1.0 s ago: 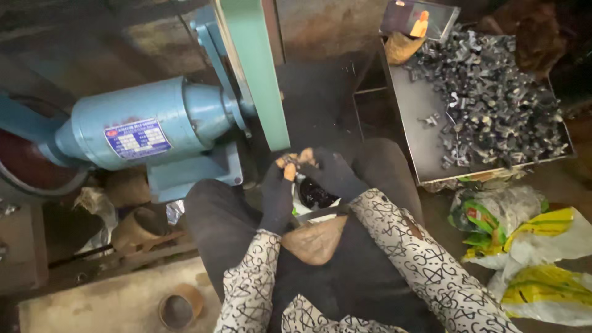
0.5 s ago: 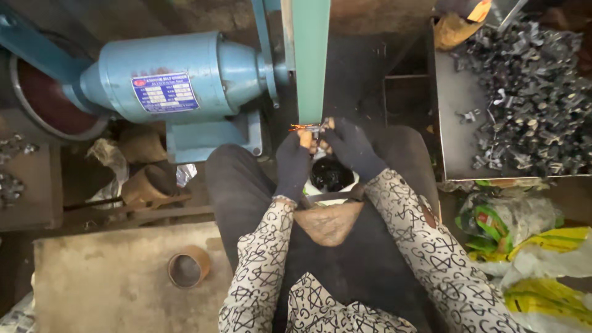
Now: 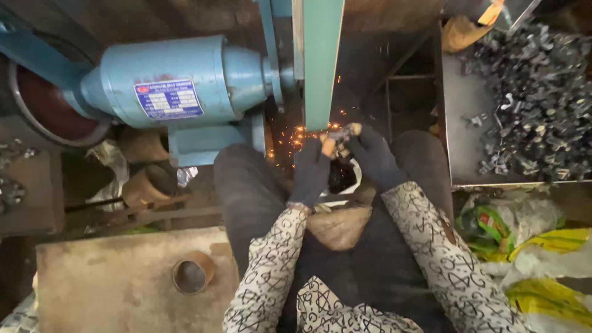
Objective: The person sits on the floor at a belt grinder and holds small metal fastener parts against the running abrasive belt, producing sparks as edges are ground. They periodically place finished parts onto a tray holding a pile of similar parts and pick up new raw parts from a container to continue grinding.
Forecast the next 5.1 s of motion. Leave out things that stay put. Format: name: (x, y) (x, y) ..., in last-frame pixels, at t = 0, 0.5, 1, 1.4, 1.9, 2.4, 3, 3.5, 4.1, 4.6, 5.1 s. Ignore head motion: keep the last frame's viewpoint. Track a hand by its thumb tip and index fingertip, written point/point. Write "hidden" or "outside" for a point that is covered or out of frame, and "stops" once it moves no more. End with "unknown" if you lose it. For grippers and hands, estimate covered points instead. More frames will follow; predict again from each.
small metal fastener part: (339, 138) (324, 155) (328, 141) (343, 145) hidden hidden hidden hidden hidden hidden hidden
small metal fastener part: (475, 120) (475, 120) (475, 120) (475, 120) hidden hidden (319, 138) (322, 140) (328, 136) (324, 143) (335, 139)
left hand: (330, 142)/(329, 140) (318, 154)/(315, 142) (318, 143)/(321, 143) (333, 159)/(331, 157) (350, 159)/(354, 164) (321, 158)/(320, 155) (316, 144)/(319, 143) (316, 148)/(319, 143) (321, 153)/(320, 152) (316, 143)/(325, 141) (322, 150)/(322, 142)
right hand: (347, 137)/(342, 135) (332, 156)/(328, 158) (334, 137)/(330, 144) (375, 139)/(375, 126) (424, 103)/(424, 94) (323, 181)/(326, 174) (324, 147)/(321, 151) (324, 150)/(325, 145) (334, 147)/(330, 142) (332, 146)/(326, 149) (342, 139)/(339, 142)

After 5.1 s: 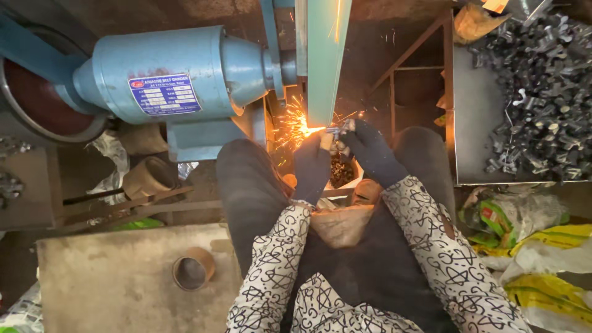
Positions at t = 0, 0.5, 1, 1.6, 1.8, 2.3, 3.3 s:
small metal fastener part: (338, 134) (332, 148) (327, 134) (347, 140) hidden hidden hidden
small metal fastener part: hidden hidden hidden hidden hidden (359, 159) (324, 135)
left hand: (324, 146)/(324, 137) (321, 146)/(321, 136) (316, 138)/(314, 142) (335, 158)/(333, 152) (348, 177)/(341, 172) (336, 151)/(351, 162) (315, 139)/(317, 134)
right hand: (345, 135)/(342, 138) (341, 156)/(335, 143) (331, 134)/(329, 137) (382, 120)/(383, 110) (467, 57)/(477, 54) (364, 146)/(356, 151) (326, 145)/(326, 147)

